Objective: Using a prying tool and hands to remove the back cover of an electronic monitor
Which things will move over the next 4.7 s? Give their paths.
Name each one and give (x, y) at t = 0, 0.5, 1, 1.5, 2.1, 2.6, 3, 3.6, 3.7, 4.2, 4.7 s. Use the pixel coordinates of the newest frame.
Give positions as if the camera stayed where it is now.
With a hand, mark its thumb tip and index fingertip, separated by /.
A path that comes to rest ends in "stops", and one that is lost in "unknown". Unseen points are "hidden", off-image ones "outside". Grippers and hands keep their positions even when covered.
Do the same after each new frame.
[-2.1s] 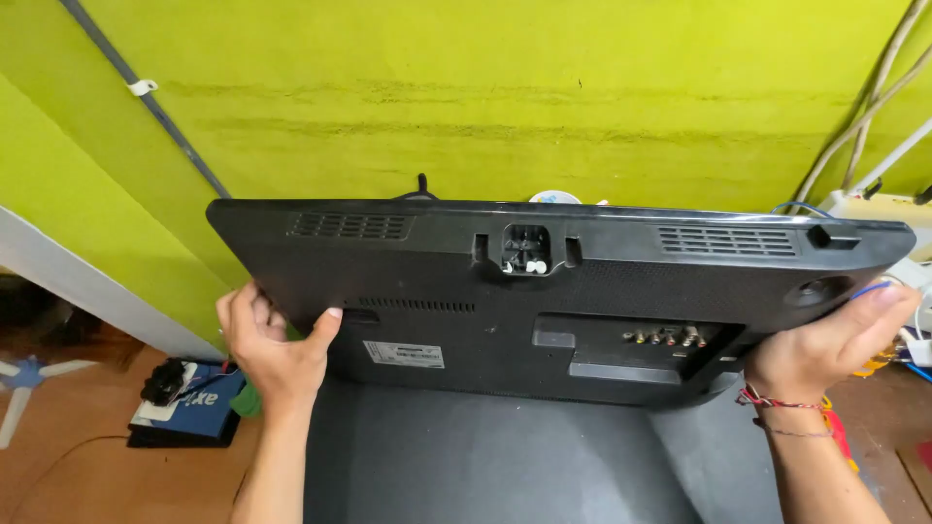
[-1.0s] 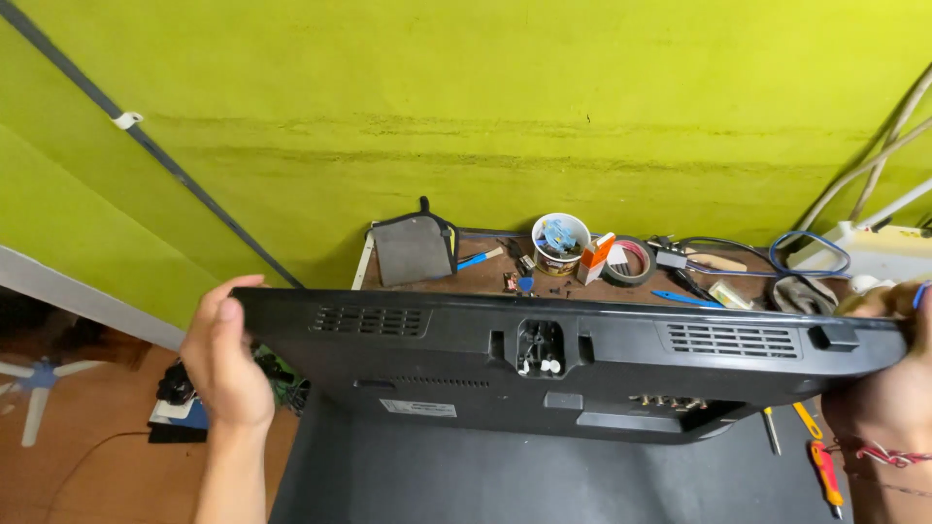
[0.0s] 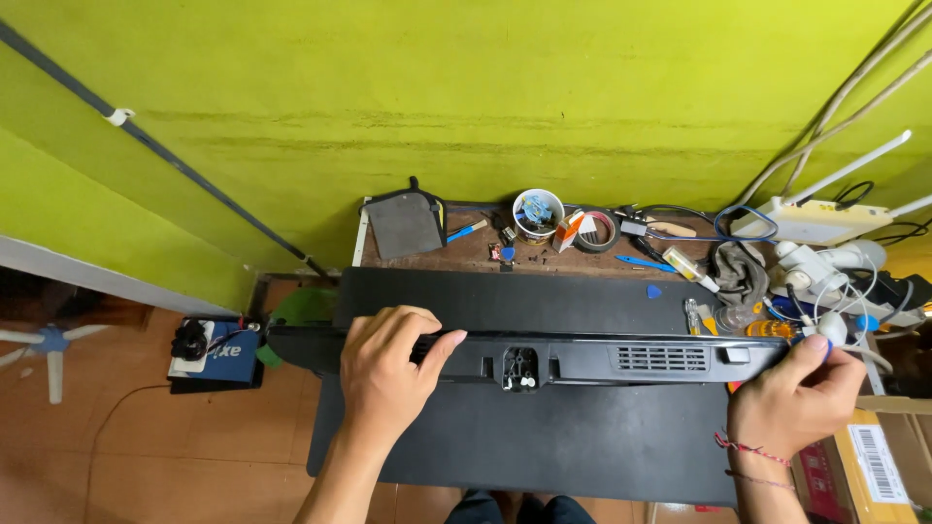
black flat-screen monitor: (524, 360) (523, 361) (525, 358) (517, 351) (507, 364) (479, 354) (486, 347) (483, 352) (482, 354) stops
blue plastic prying pick: (827, 346) (826, 356) (819, 342) (815, 351) (778, 339) (750, 346) (744, 396) (672, 391) (671, 392) (671, 406) (671, 398)
left hand: (462, 332)/(433, 337) (463, 333)/(430, 340) (629, 337)/(594, 345) (620, 333)/(582, 340) (650, 361)/(595, 357) (615, 349)/(558, 353) (618, 345)/(561, 348) (619, 346)/(565, 348) (619, 349)/(566, 348) (641, 365)/(604, 368) (641, 357)/(606, 358)
right hand: (825, 341)/(814, 358) (824, 349)/(808, 366) (814, 337)/(801, 353) (808, 346)/(795, 360) (792, 333)/(765, 357) (769, 338)/(729, 362) (757, 401)/(728, 401) (679, 396)/(671, 391) (681, 396)/(670, 394) (683, 416)/(668, 409) (684, 402)/(669, 402)

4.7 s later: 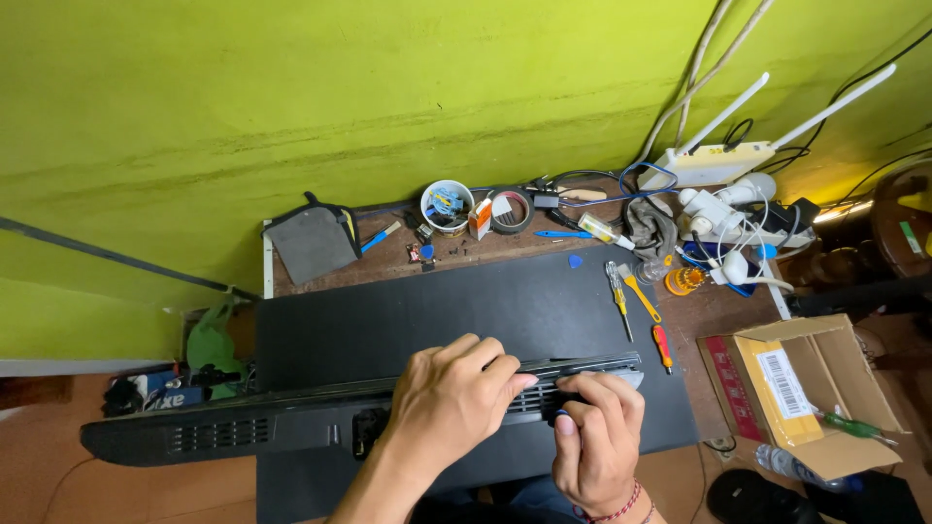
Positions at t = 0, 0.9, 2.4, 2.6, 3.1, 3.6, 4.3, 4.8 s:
black flat-screen monitor: (371, 416) (372, 410) (385, 390) (384, 388) (380, 397) (374, 405) (370, 391) (372, 388)
blue plastic prying pick: (561, 415) (655, 390) (486, 427) (485, 426) (485, 432) hidden hidden hidden
left hand: (531, 373)/(497, 383) (531, 368)/(498, 378) (451, 362)/(443, 367) (449, 356)/(441, 364) (439, 384)/(431, 369) (428, 378)/(426, 381) (427, 361)/(427, 368) (423, 354)/(423, 364)
right hand: (569, 421)/(563, 415) (670, 393)/(653, 394) (490, 429)/(492, 428) (488, 429)/(490, 427) (489, 433)/(491, 431) (486, 407)/(473, 386) (472, 376)/(468, 370) (475, 372)/(470, 366)

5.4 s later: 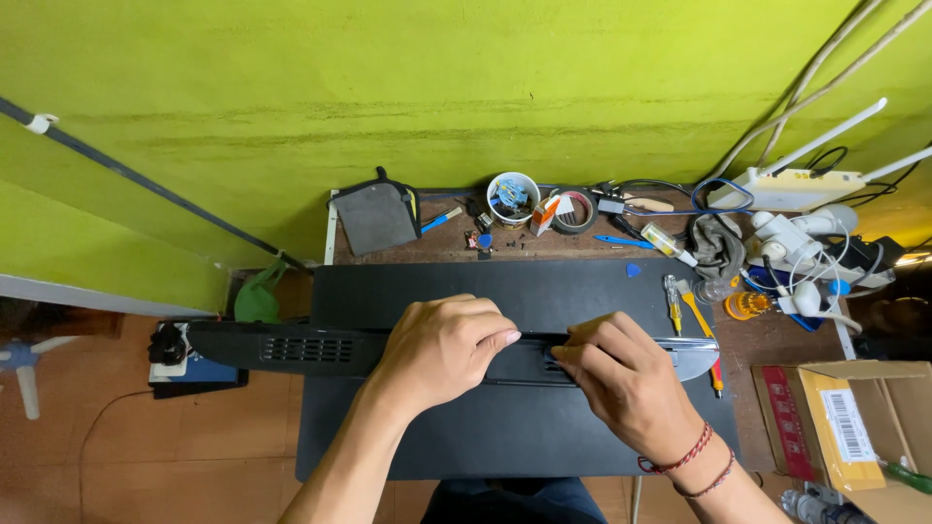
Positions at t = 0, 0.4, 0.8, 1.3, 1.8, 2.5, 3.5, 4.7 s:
blue plastic prying pick: hidden hidden (546, 367) (538, 349) hidden hidden hidden hidden
left hand: (509, 331)/(503, 341) (508, 339)/(502, 349) (490, 345)/(475, 349) (474, 340)/(460, 354) (473, 337)/(457, 354) (473, 333)/(451, 350) (473, 327)/(459, 338) (425, 318)/(420, 320)
right hand: (561, 357)/(562, 354) (548, 360)/(550, 357) (557, 372)/(547, 363) (539, 356)/(542, 359) (541, 360)/(540, 360) (521, 342)/(509, 353) (511, 347)/(507, 344) (501, 353)/(512, 350)

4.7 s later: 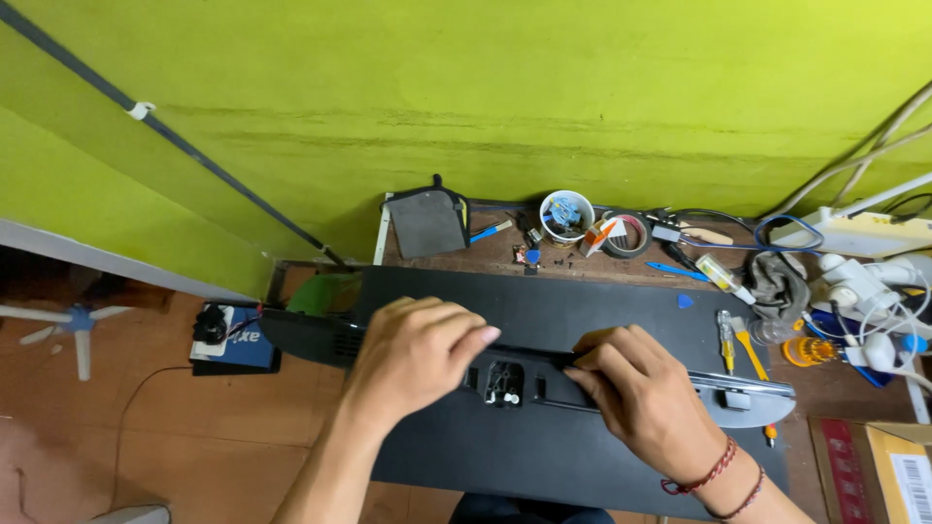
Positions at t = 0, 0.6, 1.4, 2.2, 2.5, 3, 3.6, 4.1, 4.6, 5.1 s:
black flat-screen monitor: (507, 374) (492, 375) (491, 429) (495, 420) (498, 380) (505, 349) stops
blue plastic prying pick: hidden hidden hidden (557, 417) (561, 373) (564, 326) (568, 331) (567, 325) (563, 321) hidden
left hand: (495, 329)/(487, 330) (340, 299)/(340, 322) (432, 425)/(400, 417) (436, 388)/(409, 389) (418, 331)/(391, 318) (336, 276)/(334, 295) (335, 273)/(334, 292) (333, 271)/(334, 290) stops
right hand: (571, 373)/(582, 371) (561, 373)/(566, 369) (547, 461)/(557, 455) (555, 420)/(571, 415) (570, 383)/(570, 376) (568, 323)/(578, 331) (566, 329)/(582, 336) (567, 329)/(583, 336) (565, 323)/(578, 329) (566, 341)/(572, 341)

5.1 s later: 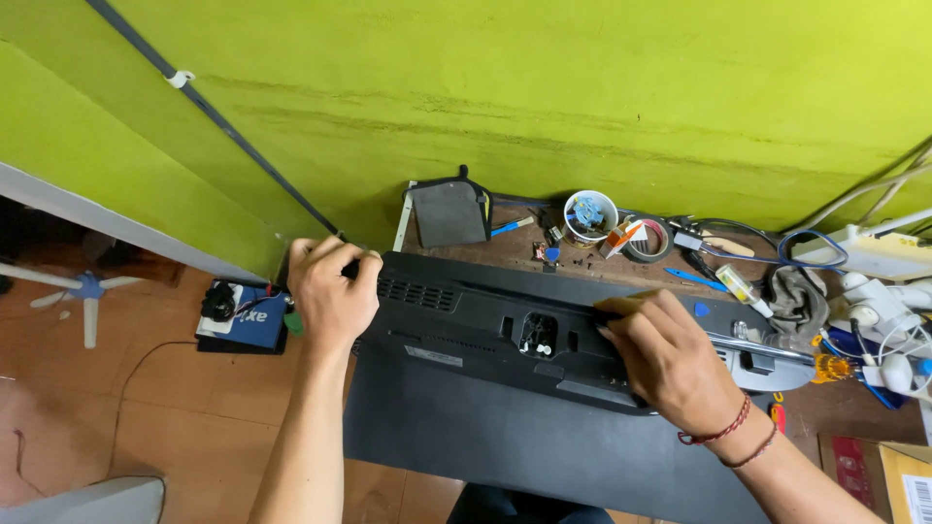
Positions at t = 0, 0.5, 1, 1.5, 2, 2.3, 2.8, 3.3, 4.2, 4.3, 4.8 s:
black flat-screen monitor: (539, 335) (537, 337) (539, 337) (556, 335) (554, 333) (560, 336) (562, 343) (567, 345) (563, 344) (561, 341) (561, 334)
blue plastic prying pick: hidden hidden hidden (609, 313) (615, 323) (615, 323) (631, 332) (629, 341) hidden hidden hidden
left hand: (367, 250)/(369, 267) (366, 251)/(371, 266) (367, 252)/(369, 267) (566, 292)/(562, 288) (635, 355)/(595, 313) (629, 345)/(604, 316) (631, 330)/(610, 346) (631, 342)/(614, 346) (600, 381)/(587, 319) (598, 372)/(581, 311) (608, 355)/(585, 305)
right hand: (607, 331)/(612, 332) (606, 331)/(609, 331) (603, 316)/(615, 324) (611, 319)/(621, 315) (652, 326)/(650, 318) (654, 327)/(652, 320) (662, 328)/(656, 329) (664, 342)/(661, 335) (618, 339)/(632, 351) (693, 339)/(701, 351) (714, 311)/(703, 299)

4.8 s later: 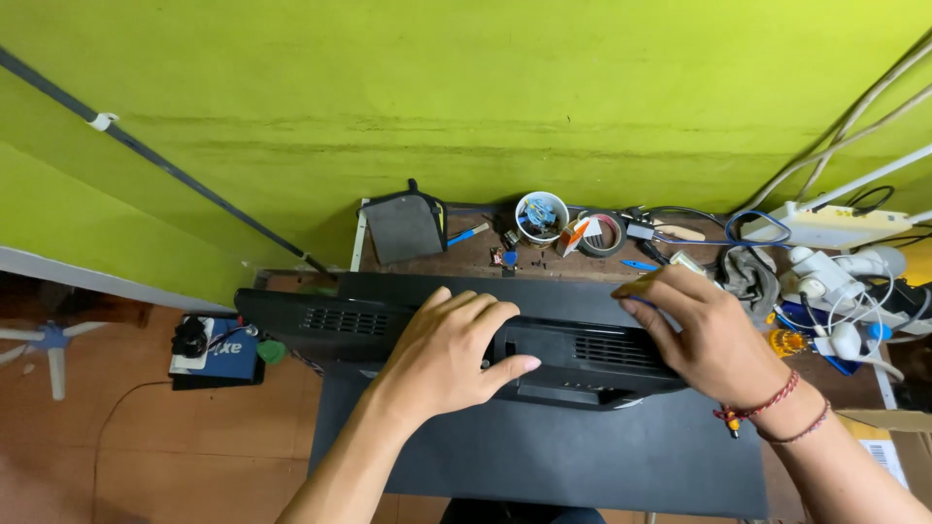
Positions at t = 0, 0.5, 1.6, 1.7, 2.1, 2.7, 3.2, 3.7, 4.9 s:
black flat-screen monitor: (488, 346) (480, 352) (497, 375) (500, 373) (502, 389) (456, 378) (430, 387) (557, 301) (673, 333)
blue plastic prying pick: hidden (782, 383) (775, 443) (774, 445) (773, 464) hidden hidden hidden hidden
left hand: (534, 362)/(512, 313) (580, 351)/(530, 347) (691, 366)/(653, 369) (693, 364)/(651, 367) (693, 356)/(656, 363) (723, 387)/(723, 381) (691, 461)/(723, 402) (734, 341)/(687, 209) (372, 368)/(443, 336)
right hand: (629, 309)/(620, 297) (768, 367)/(753, 383) (730, 400)/(757, 444) (731, 398)/(756, 446) (729, 417)/(756, 466) (675, 420)/(657, 425) (672, 396)/(661, 401) (791, 266)/(765, 269) outside/(906, 210)

